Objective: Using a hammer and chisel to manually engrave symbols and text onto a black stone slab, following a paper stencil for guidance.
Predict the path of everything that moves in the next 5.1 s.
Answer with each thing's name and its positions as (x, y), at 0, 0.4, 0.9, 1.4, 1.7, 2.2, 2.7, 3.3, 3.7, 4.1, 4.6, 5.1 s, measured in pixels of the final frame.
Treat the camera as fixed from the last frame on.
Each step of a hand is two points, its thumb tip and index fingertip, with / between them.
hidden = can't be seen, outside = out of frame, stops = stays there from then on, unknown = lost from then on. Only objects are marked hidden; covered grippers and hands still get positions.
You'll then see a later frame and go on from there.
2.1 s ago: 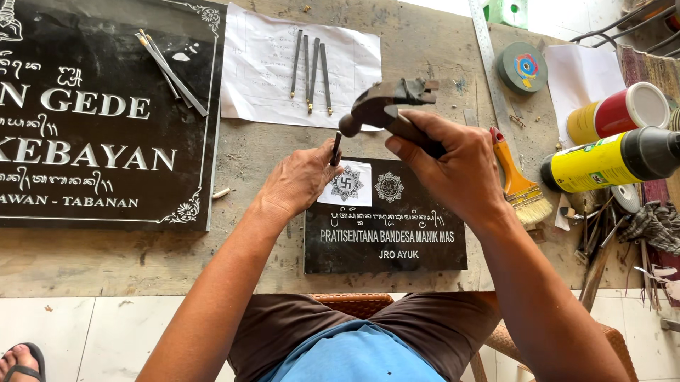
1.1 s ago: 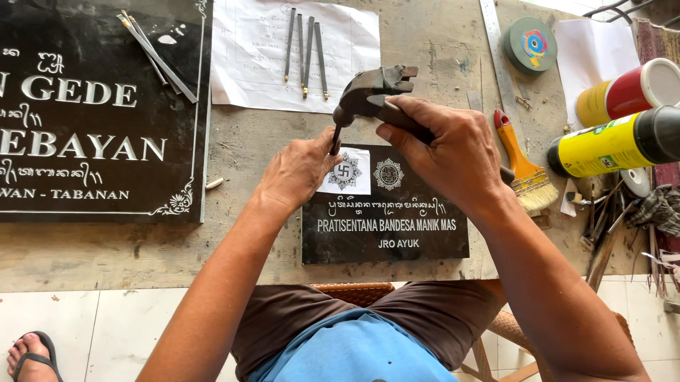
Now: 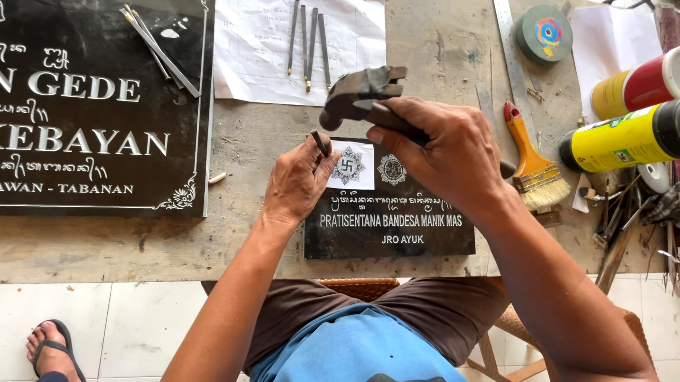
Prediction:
claw hammer with taped head: (380, 111) (367, 120) (359, 112) (391, 112) (392, 113) (380, 106) (377, 109) (403, 113) (439, 132) (462, 130) (425, 117) (412, 128)
thin steel chisel: (322, 147) (314, 149) (323, 149) (328, 139) (332, 143) (334, 142) (333, 142) (325, 130) (365, 142) (371, 145) (357, 142) (328, 145)
left hand: (338, 157)/(328, 143) (331, 154)/(321, 147) (334, 154)/(325, 147) (339, 152)/(336, 119) (341, 156)/(334, 135) (342, 157)/(333, 140) (342, 158)/(331, 141) (336, 148)/(328, 123) (356, 164)/(351, 150) (355, 164)/(356, 155) (349, 166)/(349, 147) (341, 159)/(333, 140)
right hand: (373, 134)/(382, 105) (361, 141)/(377, 124) (352, 134)/(355, 103) (377, 138)/(385, 110) (380, 134)/(390, 105) (370, 129)/(378, 97) (373, 125)/(382, 91) (391, 136)/(398, 104) (427, 151)/(438, 128) (443, 143)/(454, 125) (409, 137)/(424, 107) (398, 145)/(408, 118)

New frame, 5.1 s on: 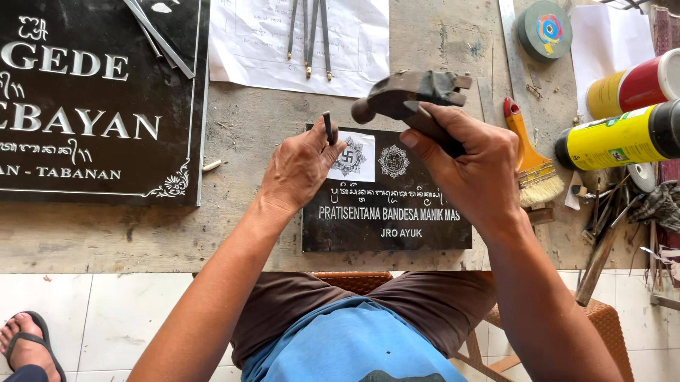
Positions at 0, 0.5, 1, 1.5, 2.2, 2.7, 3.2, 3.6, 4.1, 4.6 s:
claw hammer with taped head: (423, 117) (381, 112) (394, 106) (384, 106) (397, 123) (384, 112) (383, 99) (411, 96) (459, 111) (444, 152)
thin steel chisel: (329, 133) (329, 138) (339, 137) (337, 137) (326, 139) (329, 140) (328, 132) (348, 132) (349, 122) (308, 103)
left hand: (343, 148)/(335, 128) (342, 148)/(335, 125) (346, 149)/(344, 127) (346, 149)/(342, 108) (341, 144)/(330, 137) (341, 146)/(333, 131) (341, 144)/(338, 113) (353, 148)/(347, 131) (354, 140)/(354, 117) (329, 122)/(317, 115)
right hand: (408, 135)/(418, 107) (377, 131)/(388, 100) (389, 122)/(401, 87) (382, 124)/(391, 93) (391, 141)/(408, 128) (377, 131)/(402, 126) (373, 122)/(385, 86) (404, 113)/(417, 77) (444, 130)/(452, 108) (429, 158)/(435, 144)

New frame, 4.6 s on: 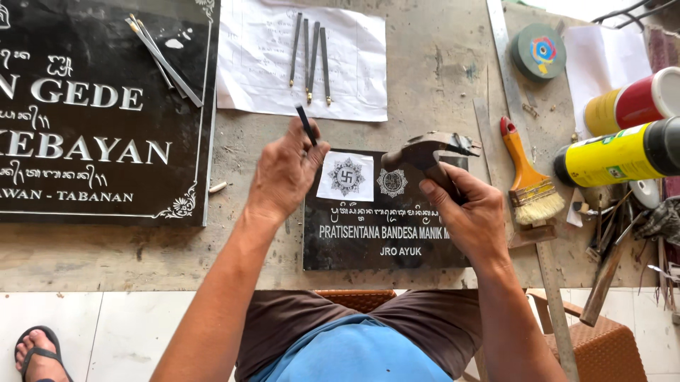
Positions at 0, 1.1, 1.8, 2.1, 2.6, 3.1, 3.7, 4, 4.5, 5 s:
claw hammer with taped head: (438, 173) (368, 124) (359, 123) (382, 114) (408, 117) (431, 126) (410, 114) (397, 120) (406, 113) (369, 116)
thin steel chisel: (308, 128) (324, 150) (326, 152) (337, 146) (336, 135) (355, 143) (346, 142) (343, 144) (341, 142) (333, 146)
left hand: (328, 145)/(316, 139) (334, 162)/(327, 144) (334, 161)/(327, 146) (338, 163)/(337, 146) (343, 158)/(339, 145) (349, 165)/(355, 139) (348, 166)/(346, 140) (346, 163)/(340, 147) (346, 162)/(339, 148) (341, 162)/(335, 138)
right hand: (423, 179)/(429, 166) (366, 145)/(369, 118) (357, 139)/(363, 112) (377, 132)/(386, 94) (399, 135)/(410, 103) (416, 144)/(426, 119) (395, 134)/(408, 105) (389, 135)/(403, 104) (392, 131)/(407, 98) (362, 133)/(372, 105)

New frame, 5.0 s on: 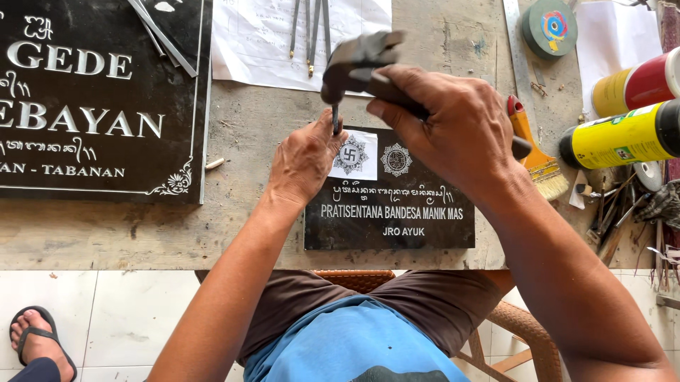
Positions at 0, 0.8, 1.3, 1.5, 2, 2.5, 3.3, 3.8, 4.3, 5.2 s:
claw hammer with taped head: (380, 85) (412, 86) (457, 119) (465, 118) (448, 99) (439, 91) (411, 73) (389, 80) (413, 74) (462, 105)
thin steel chisel: (336, 122) (350, 121) (374, 118) (375, 119) (369, 119) (361, 109) (348, 114) (342, 119) (352, 115) (367, 121)
left hand: (344, 140)/(338, 114) (349, 142)/(345, 121) (355, 141)/(355, 129) (359, 139)/(356, 126) (358, 143)/(354, 125) (354, 136)/(366, 101) (350, 140)/(346, 120) (350, 138)/(342, 121) (353, 138)/(347, 124) (357, 145)/(357, 128)
right hand: (373, 103)/(383, 73) (396, 107)/(407, 69) (441, 134)/(451, 115) (451, 131)/(461, 111) (433, 117)/(445, 92) (423, 111)/(440, 81) (399, 98)/(411, 61) (384, 98)/(396, 62) (405, 93)/(418, 57) (446, 119)/(462, 91)

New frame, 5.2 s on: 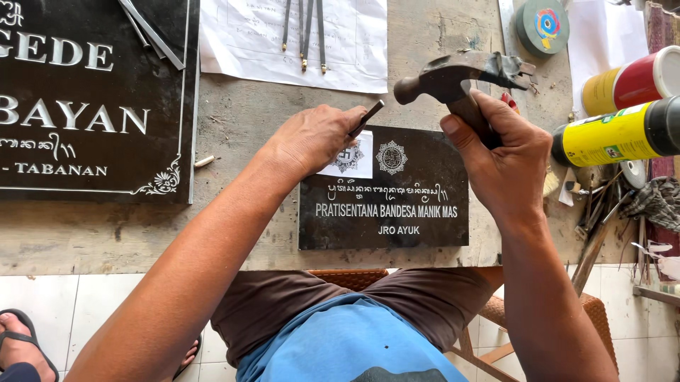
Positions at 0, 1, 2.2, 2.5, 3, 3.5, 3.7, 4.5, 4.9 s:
claw hammer with taped head: (464, 106) (402, 96) (471, 133) (467, 119) (433, 103) (416, 95) (412, 101) (465, 133) (442, 111)
thin steel chisel: (364, 119) (338, 128) (374, 123) (372, 124) (356, 121) (347, 123) (340, 120) (370, 124) (363, 125)
left hand: (354, 144)/(354, 126) (342, 143)/(344, 115) (354, 144)/(361, 130) (354, 143)/(359, 133) (353, 141)/(351, 128) (348, 146)/(345, 119) (346, 140)/(341, 117) (356, 149)/(356, 136) (353, 146)/(352, 136)
right hand: (448, 120)/(464, 91) (392, 118)/(404, 92) (454, 145)/(462, 133) (449, 129)/(460, 117) (423, 114)/(438, 91) (403, 114)/(417, 79) (403, 121)/(415, 88) (449, 140)/(462, 129) (432, 121)/(447, 101)

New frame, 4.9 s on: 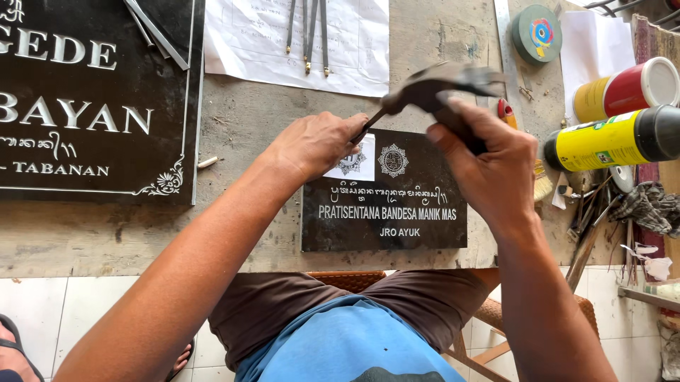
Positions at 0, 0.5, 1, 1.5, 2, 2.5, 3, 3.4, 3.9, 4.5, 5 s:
claw hammer with taped head: (447, 114) (422, 114) (419, 120) (405, 110) (389, 104) (456, 113) (468, 118) (444, 99) (424, 100) (412, 103) (389, 98)
thin steel chisel: (367, 126) (352, 132) (332, 130) (334, 132) (335, 131) (345, 113) (374, 120) (364, 121) (350, 127) (332, 122) (339, 127)
left hand: (356, 147)/(355, 137) (351, 151)/(350, 127) (343, 142)/(336, 121) (342, 141)/(338, 119) (347, 142)/(339, 124) (350, 136)/(343, 117) (359, 148)/(355, 128) (355, 148)/(353, 124) (351, 145)/(350, 117) (344, 138)/(333, 110) (346, 137)/(342, 112)
right hand: (437, 124)/(452, 104) (412, 128)/(426, 95) (412, 138)/(423, 118) (395, 130)/(407, 105) (386, 121)/(397, 89) (439, 132)/(451, 104) (453, 130)/(465, 107) (431, 118)/(445, 86) (407, 121)/(421, 87) (399, 122)/(411, 99) (387, 113)/(396, 80)

